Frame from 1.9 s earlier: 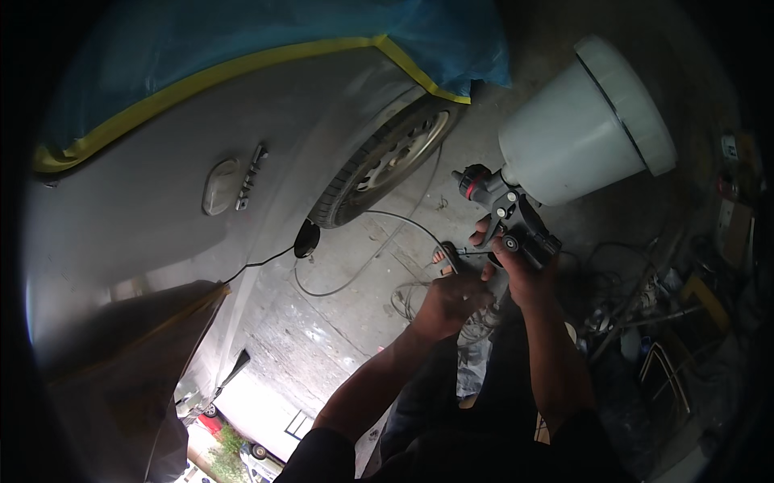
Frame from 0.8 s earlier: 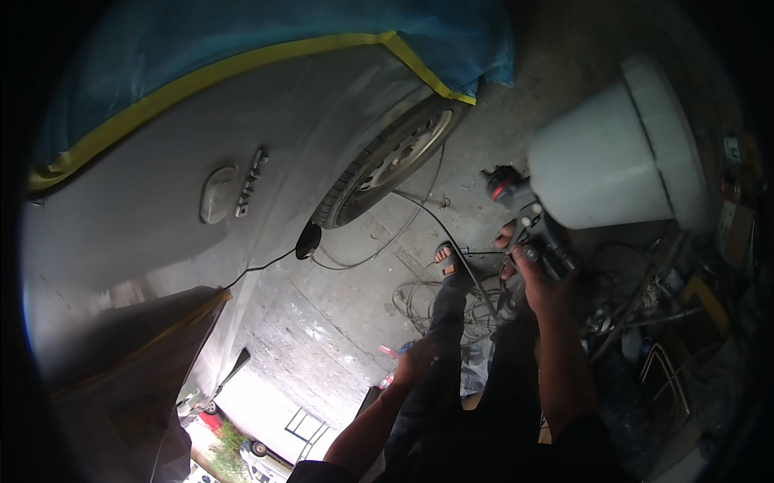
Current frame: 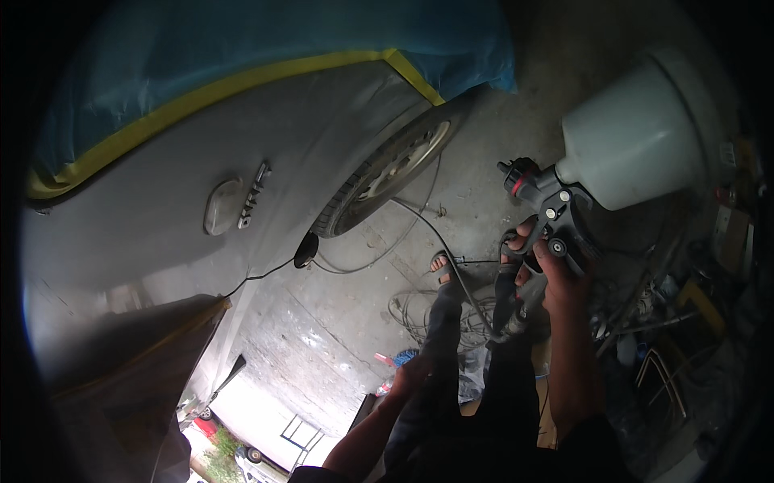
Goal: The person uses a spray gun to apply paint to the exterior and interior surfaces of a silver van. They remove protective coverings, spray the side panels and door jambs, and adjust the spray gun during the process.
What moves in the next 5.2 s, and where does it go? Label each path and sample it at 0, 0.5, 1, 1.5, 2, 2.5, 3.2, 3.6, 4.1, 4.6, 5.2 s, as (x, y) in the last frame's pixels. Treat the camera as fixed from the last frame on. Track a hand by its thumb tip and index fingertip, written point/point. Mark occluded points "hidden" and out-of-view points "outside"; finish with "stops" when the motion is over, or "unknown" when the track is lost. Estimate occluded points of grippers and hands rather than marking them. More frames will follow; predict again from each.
spray gun with white paint cup: (566, 193) (582, 196) (592, 227) (602, 207) (578, 197) (533, 233) (566, 196) (583, 183) (570, 187) (549, 203) (505, 241)
left hand: (428, 367)/(430, 362) (430, 369)/(432, 365) (427, 372)/(432, 369) (427, 373)/(432, 370) (431, 372)/(430, 367) (431, 372)/(432, 368) (433, 371)/(438, 363) (432, 372)/(433, 367) (433, 376)/(437, 369) (423, 369)/(425, 363) (389, 378)/(394, 374)
right hand: (532, 248)/(538, 210) (531, 264)/(540, 218) (527, 308)/(518, 261) (533, 290)/(541, 239) (547, 263)/(552, 221) (519, 279)/(517, 252) (541, 240)/(546, 209) (553, 248)/(550, 214) (550, 238)/(545, 219) (522, 249)/(521, 227) (476, 287)/(478, 268)

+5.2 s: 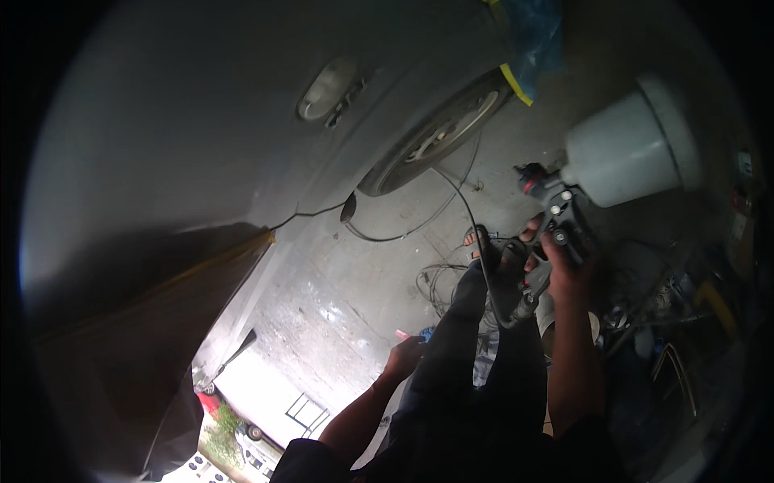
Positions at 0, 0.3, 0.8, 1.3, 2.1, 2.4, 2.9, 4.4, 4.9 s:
spray gun with white paint cup: (571, 191) (492, 235) (440, 272) (442, 273) (466, 291) (473, 292) (462, 286) hidden hidden
left hand: (422, 349)/(426, 345) (412, 354)/(411, 346) (362, 346)/(365, 341) (361, 354)/(362, 347) (365, 357)/(366, 350) (367, 359)/(369, 352) (370, 357)/(373, 350) (396, 361)/(401, 357) (389, 345)/(396, 340)
right hand: (543, 234)/(543, 218) (474, 281)/(475, 262) (401, 317)/(409, 305) (411, 313)/(415, 301) (422, 312)/(425, 303) (425, 315)/(427, 308) (440, 320)/(446, 316) unknown

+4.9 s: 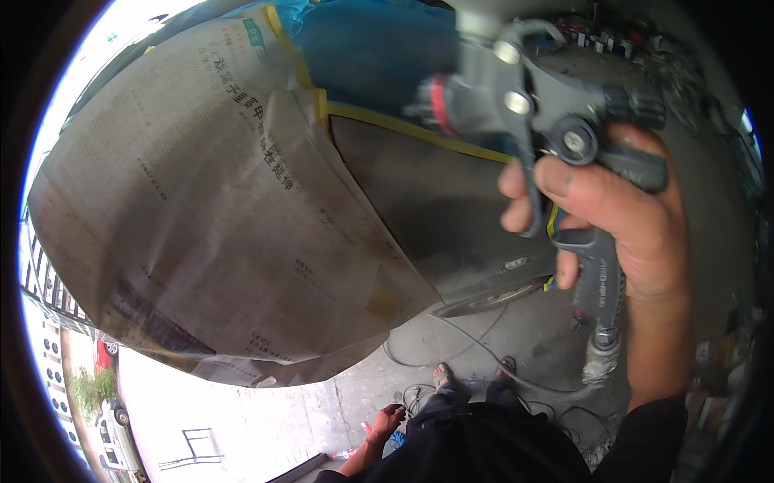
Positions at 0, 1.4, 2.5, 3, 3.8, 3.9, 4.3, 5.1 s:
spray gun with white paint cup: (532, 103) (632, 200) (598, 295) (551, 246) (499, 114) (521, 97) (508, 44) (599, 155)
right hand: (568, 168)/(534, 146) (633, 255)/(621, 243) (582, 328)/(587, 308) (548, 307)/(551, 250) (537, 200)/(511, 172) (547, 176)/(521, 145) (535, 95)/(512, 94) (617, 193)/(606, 191)

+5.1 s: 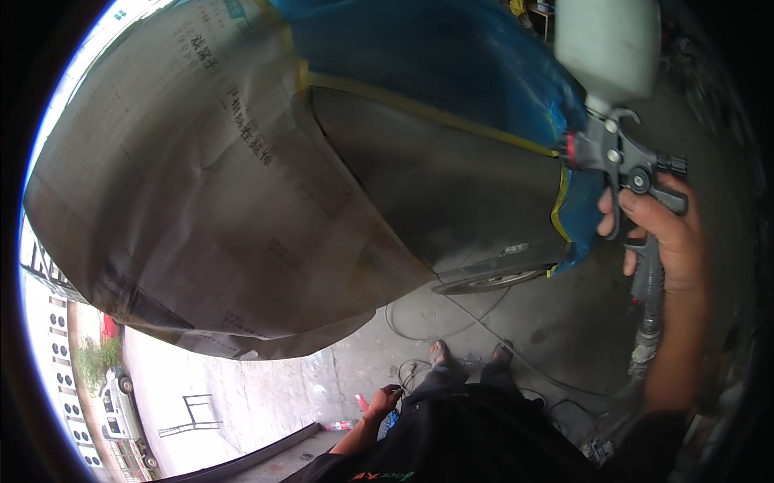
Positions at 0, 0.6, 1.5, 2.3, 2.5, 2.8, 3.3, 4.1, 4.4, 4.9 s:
spray gun with white paint cup: (613, 145) (603, 202) (467, 60) (640, 169) (665, 187) (634, 178) (635, 277) (628, 281) (624, 282) (582, 325)
left hand: (400, 391)/(399, 390) (401, 389)/(401, 388) (395, 390)/(396, 390) (402, 389)/(403, 390) (402, 392)/(402, 392) (409, 399)/(406, 396) (419, 389)/(418, 378) (517, 152)/(521, 157) (526, 153)/(527, 154) (554, 319)/(542, 301)
right hand: (630, 190)/(618, 186) (582, 277)/(595, 205) (519, 159)/(492, 125) (643, 203)/(634, 201) (665, 219)/(658, 213) (647, 232)/(634, 223) (610, 339)/(620, 282) (615, 315)/(619, 292) (614, 317)/(616, 294) (567, 356)/(560, 336)

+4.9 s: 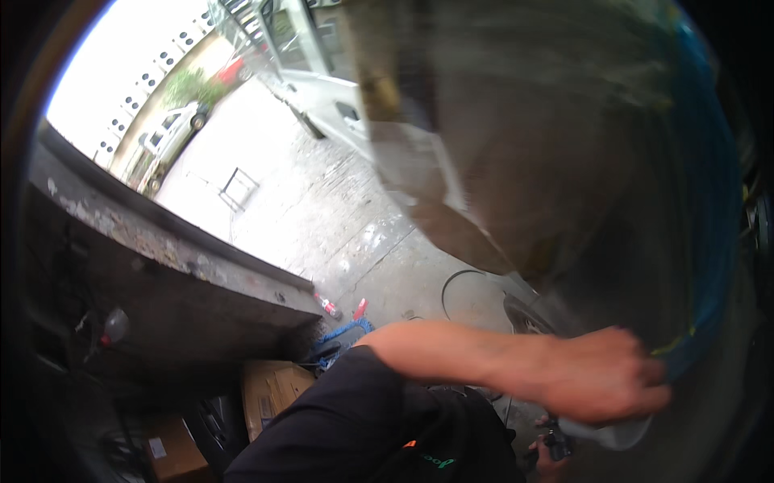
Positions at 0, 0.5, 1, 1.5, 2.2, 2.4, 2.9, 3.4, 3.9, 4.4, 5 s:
spray gun with white paint cup: (568, 435) (429, 281) (380, 213) (399, 254) (420, 287) (401, 261) (405, 269) (404, 270) (388, 257) (384, 252) (425, 284)
left hand: (616, 401)/(625, 384) (308, 267)/(312, 266) (327, 201)/(331, 201) (316, 191)/(317, 193) (307, 204)/(307, 206) (304, 205)/(304, 207) (305, 207)/(305, 209) (304, 208)/(304, 210) stops
right hand: (538, 441)/(550, 425) (417, 311)/(425, 294) (371, 242)/(388, 224) (380, 244)/(394, 245) (398, 268)/(411, 271) (380, 254)/(392, 253) (386, 259)/(399, 260) (384, 259)/(398, 263) (367, 248)/(381, 252) (362, 246)/(372, 247) (399, 269)/(412, 271)

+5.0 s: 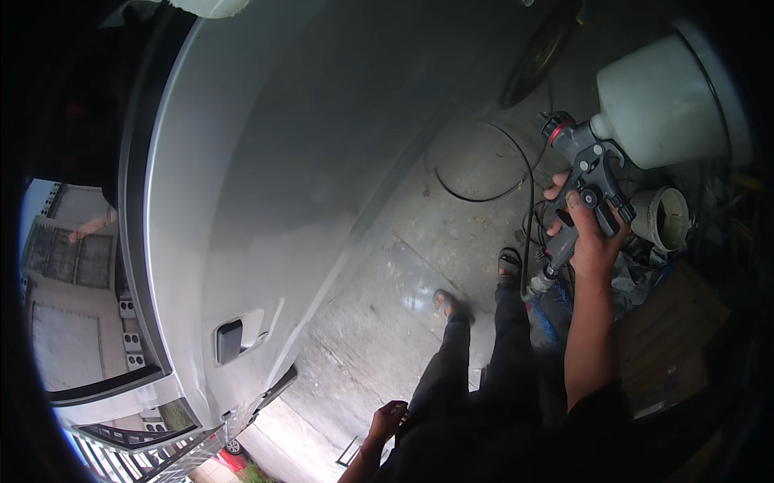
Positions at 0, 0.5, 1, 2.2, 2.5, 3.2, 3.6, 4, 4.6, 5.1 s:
spray gun with white paint cup: (595, 145) (623, 144) (562, 152) (536, 182) (525, 163) (498, 179) (492, 187) (488, 225) (423, 329) (368, 353)
left hand: (404, 407)/(407, 407) (404, 404)/(407, 402) (402, 400)/(404, 398) (405, 404)/(405, 402) (382, 404)/(381, 401) (367, 411)/(373, 402) (383, 399)/(380, 398) (390, 394)/(388, 390) (374, 409)/(376, 407) (344, 412)/(346, 411)
right hand: (569, 203)/(564, 181) (598, 191)/(592, 168) (550, 186)/(545, 172) (524, 203)/(522, 197) (512, 175)/(508, 174) (489, 196)/(487, 191) (485, 203)/(481, 197) (480, 243)/(477, 236) (415, 348)/(412, 340) (361, 367)/(364, 352)

